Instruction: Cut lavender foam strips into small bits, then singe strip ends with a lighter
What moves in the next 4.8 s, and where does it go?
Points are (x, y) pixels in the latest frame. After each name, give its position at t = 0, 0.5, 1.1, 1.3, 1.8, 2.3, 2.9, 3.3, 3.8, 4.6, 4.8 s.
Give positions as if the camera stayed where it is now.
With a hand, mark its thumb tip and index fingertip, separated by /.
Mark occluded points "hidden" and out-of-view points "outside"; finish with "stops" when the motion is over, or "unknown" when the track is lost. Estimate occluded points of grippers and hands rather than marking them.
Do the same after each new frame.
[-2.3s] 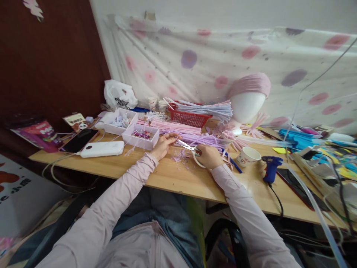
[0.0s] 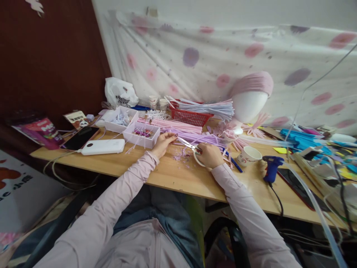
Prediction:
white-handled scissors: (194, 149) (193, 149) (194, 149) (194, 149) (194, 149) (194, 148) (194, 148) (195, 147) (196, 148) (196, 150) (200, 144)
lavender foam strip: (176, 138) (176, 138) (176, 138) (176, 138) (176, 139) (176, 138) (177, 139) (176, 138) (188, 146) (189, 148) (187, 143)
left hand: (178, 137)/(176, 136) (178, 136)/(176, 135) (178, 136)/(176, 136) (178, 136)/(176, 136) (179, 136)/(177, 137) (178, 136)/(176, 136) (179, 137)/(176, 136) (176, 134)/(176, 134) (193, 144)/(192, 144) (192, 147)/(189, 145) (187, 138)/(183, 139)

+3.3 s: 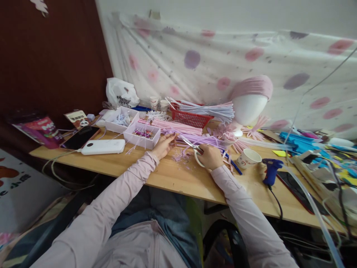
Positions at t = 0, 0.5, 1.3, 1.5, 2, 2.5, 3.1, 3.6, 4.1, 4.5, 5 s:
white-handled scissors: (195, 149) (196, 150) (196, 151) (201, 146) (213, 144) (200, 148) (195, 149) stops
lavender foam strip: (177, 139) (189, 148) (189, 149) (187, 144) (193, 139) (189, 140) (182, 139) stops
left hand: (177, 135)/(177, 135) (193, 146)/(193, 146) (192, 148)/(190, 146) (187, 139)/(184, 140) (183, 121)/(185, 122) (186, 133)/(183, 133) (182, 133)/(176, 133) (184, 135)/(178, 135) (181, 136)/(177, 135) stops
right hand: (196, 152)/(199, 154) (193, 150)/(198, 155) (193, 152)/(198, 150) (197, 147)/(203, 148) (205, 142)/(211, 145) (194, 149)/(201, 151) (194, 152)/(200, 151) (195, 152)/(198, 151) (195, 153)/(199, 154) stops

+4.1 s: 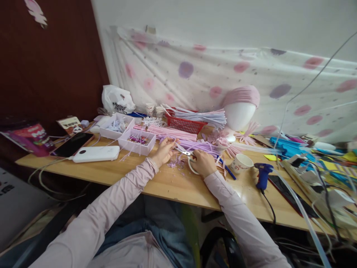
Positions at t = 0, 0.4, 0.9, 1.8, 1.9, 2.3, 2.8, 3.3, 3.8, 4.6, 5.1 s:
white-handled scissors: (189, 156) (188, 155) (189, 155) (189, 155) (189, 155) (189, 155) (190, 156) (198, 153) (197, 153) (190, 156) (191, 156)

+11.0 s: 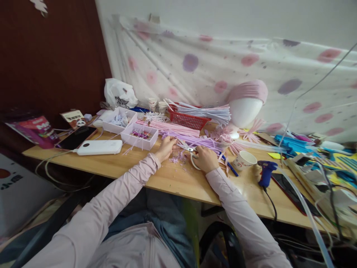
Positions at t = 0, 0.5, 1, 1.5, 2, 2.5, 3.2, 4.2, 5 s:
white-handled scissors: (191, 151) (190, 152) (190, 152) (190, 152) (195, 149) (192, 151) (191, 151) (199, 146) (192, 151)
lavender foam strip: (177, 143) (176, 143) (175, 143) (175, 143) (178, 143) (177, 141) (177, 141) (185, 146) (179, 142)

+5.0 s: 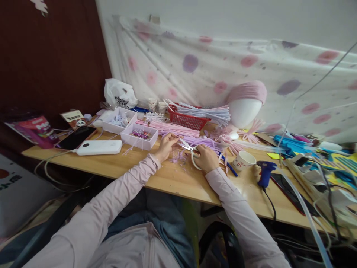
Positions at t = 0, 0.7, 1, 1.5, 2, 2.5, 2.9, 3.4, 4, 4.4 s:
white-handled scissors: (192, 151) (193, 151) (193, 151) (194, 151) (194, 151) (205, 144) (202, 146) (204, 144) (201, 149) (196, 151)
lavender foam strip: (179, 142) (179, 141) (178, 141) (178, 141) (179, 142) (187, 146) (188, 147) (190, 149) (188, 146) (182, 142)
left hand: (180, 138)/(176, 139) (177, 137)/(173, 137) (177, 137)/(172, 137) (179, 137)/(173, 137) (178, 137)/(172, 137) (179, 136)/(173, 138) (183, 139)/(178, 141) (188, 147)/(186, 144) (183, 138)/(179, 140) (182, 139)/(177, 139)
right hand: (190, 153)/(196, 153) (190, 153)/(197, 155) (191, 153)/(197, 155) (191, 153)/(198, 155) (193, 152)/(199, 154) (196, 146)/(199, 149) (193, 149)/(193, 148) (194, 149)/(195, 147) (196, 150)/(201, 152) (195, 153)/(200, 155)

